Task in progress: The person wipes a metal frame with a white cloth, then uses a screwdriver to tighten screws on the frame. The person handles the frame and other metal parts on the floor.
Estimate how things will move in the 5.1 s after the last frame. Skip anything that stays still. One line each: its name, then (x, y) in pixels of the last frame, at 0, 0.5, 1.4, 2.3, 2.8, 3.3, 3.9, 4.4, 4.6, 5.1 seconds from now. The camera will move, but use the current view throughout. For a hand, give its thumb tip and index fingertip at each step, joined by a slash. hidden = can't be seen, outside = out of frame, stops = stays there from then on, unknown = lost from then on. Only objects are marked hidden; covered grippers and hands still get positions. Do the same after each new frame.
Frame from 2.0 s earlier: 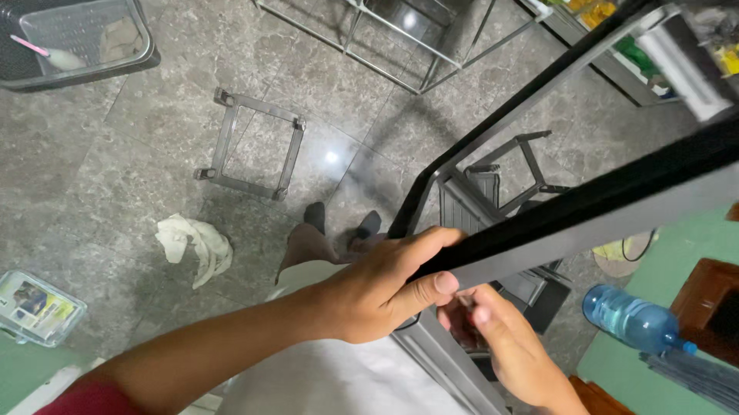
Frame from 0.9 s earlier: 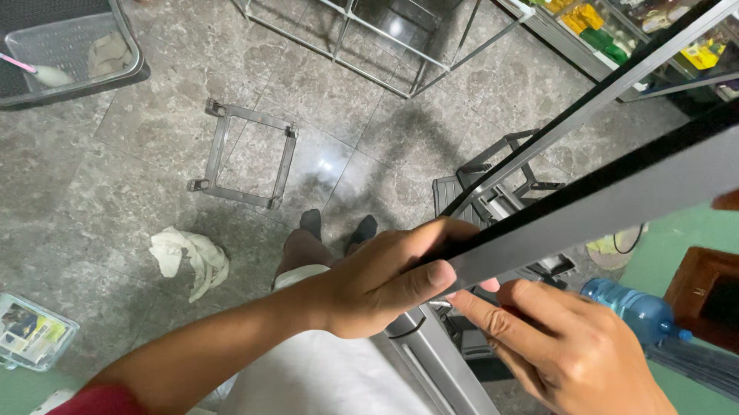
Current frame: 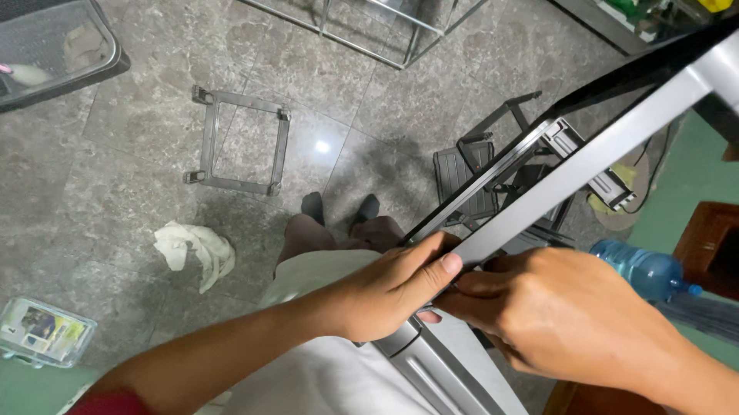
dark gray rectangular frame with four legs: (531, 207) (526, 205) (388, 207) (411, 170) (411, 171) (391, 162) (373, 167) (352, 167) (346, 165) (313, 175)
red-handled screwdriver: hidden hidden (602, 275) (461, 266) (439, 250) (429, 239) (404, 238) (390, 240) (384, 243) (433, 248)
left hand: (454, 256)/(468, 261) (447, 263)/(453, 263) (360, 128)/(385, 148) (340, 115)/(381, 135) (388, 121)/(382, 135) (369, 135)/(363, 133) (360, 136)/(343, 134) (346, 146)/(334, 141) (340, 143)/(328, 143) (305, 166)/(300, 174)
right hand: (514, 332)/(440, 301) (471, 311)/(444, 294) (599, 289)/(603, 241) (466, 305)/(458, 250) (452, 323)/(446, 258) (439, 296)/(435, 242) (408, 281)/(414, 241) (388, 266)/(390, 230) (383, 264)/(386, 230) (429, 265)/(434, 225)

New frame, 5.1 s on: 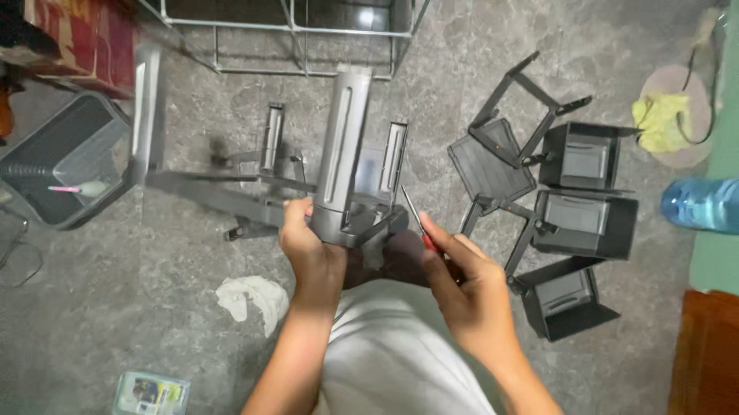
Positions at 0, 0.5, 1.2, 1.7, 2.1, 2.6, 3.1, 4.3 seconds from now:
dark gray rectangular frame with four legs: (312, 202) (334, 187) (357, 190) (328, 168) (362, 210) (423, 223) (424, 236) (429, 101)
red-handled screwdriver: (427, 239) (401, 268) (384, 258) (373, 254) (448, 262) (471, 288) (482, 279) (489, 146)
left hand: (303, 195)/(300, 204) (306, 187)/(312, 197) (313, 184)/(321, 191) (298, 178)/(297, 190) (278, 169)/(292, 169) (291, 203)/(306, 181) (295, 206)/(312, 179) (302, 165)/(344, 173)
right hand: (426, 256)/(423, 216) (413, 291)/(393, 249) (420, 299)/(392, 257) (394, 306)/(383, 260) (452, 286)/(452, 245) (452, 295)/(485, 275) (425, 275)/(464, 241) (475, 175)/(495, 90)

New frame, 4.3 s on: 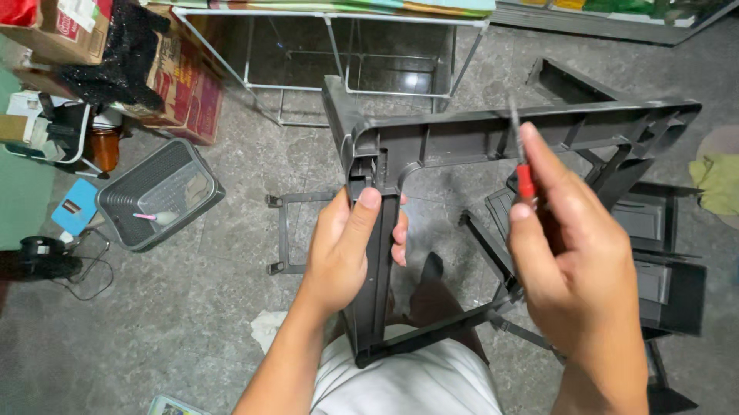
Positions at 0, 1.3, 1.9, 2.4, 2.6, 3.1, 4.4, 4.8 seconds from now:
dark gray rectangular frame with four legs: (473, 144) (506, 138) (523, 154) (526, 145) (520, 145) (507, 160) (513, 192) (513, 183)
red-handled screwdriver: (524, 179) (429, 237) (438, 239) (440, 229) (442, 230) (446, 238) (438, 242) (431, 239)
left hand: (367, 192)/(399, 203) (364, 195)/(394, 182) (366, 197)/(416, 239) (366, 204)/(411, 221) (366, 201)/(406, 217) (373, 203)/(410, 222) (363, 197)/(405, 228) (362, 191)/(403, 221)
right hand: (513, 204)/(528, 134) (438, 266)/(435, 214) (451, 267)/(433, 216) (453, 256)/(422, 211) (455, 246)/(424, 209) (461, 256)/(431, 220) (445, 261)/(412, 228) (444, 258)/(416, 225)

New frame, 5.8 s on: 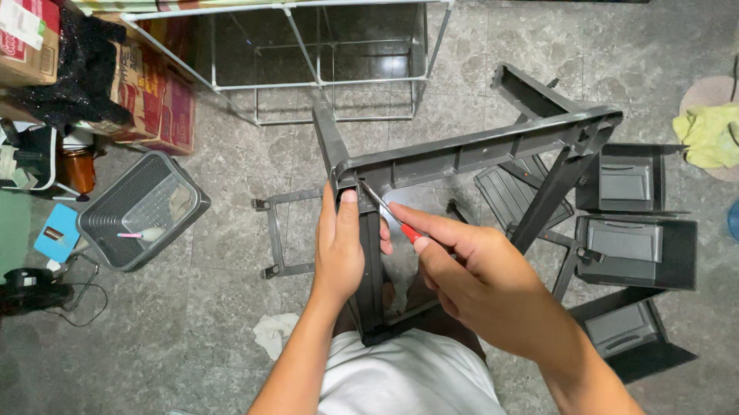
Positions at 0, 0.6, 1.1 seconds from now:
dark gray rectangular frame with four legs: (456, 159) (478, 175) (500, 204)
red-handled screwdriver: (409, 232) (413, 230) (424, 238)
left hand: (345, 192)/(363, 186) (343, 195)/(369, 202) (350, 206)/(384, 222)
right hand: (417, 247)/(389, 214) (421, 239)/(388, 212) (433, 253)/(401, 225)

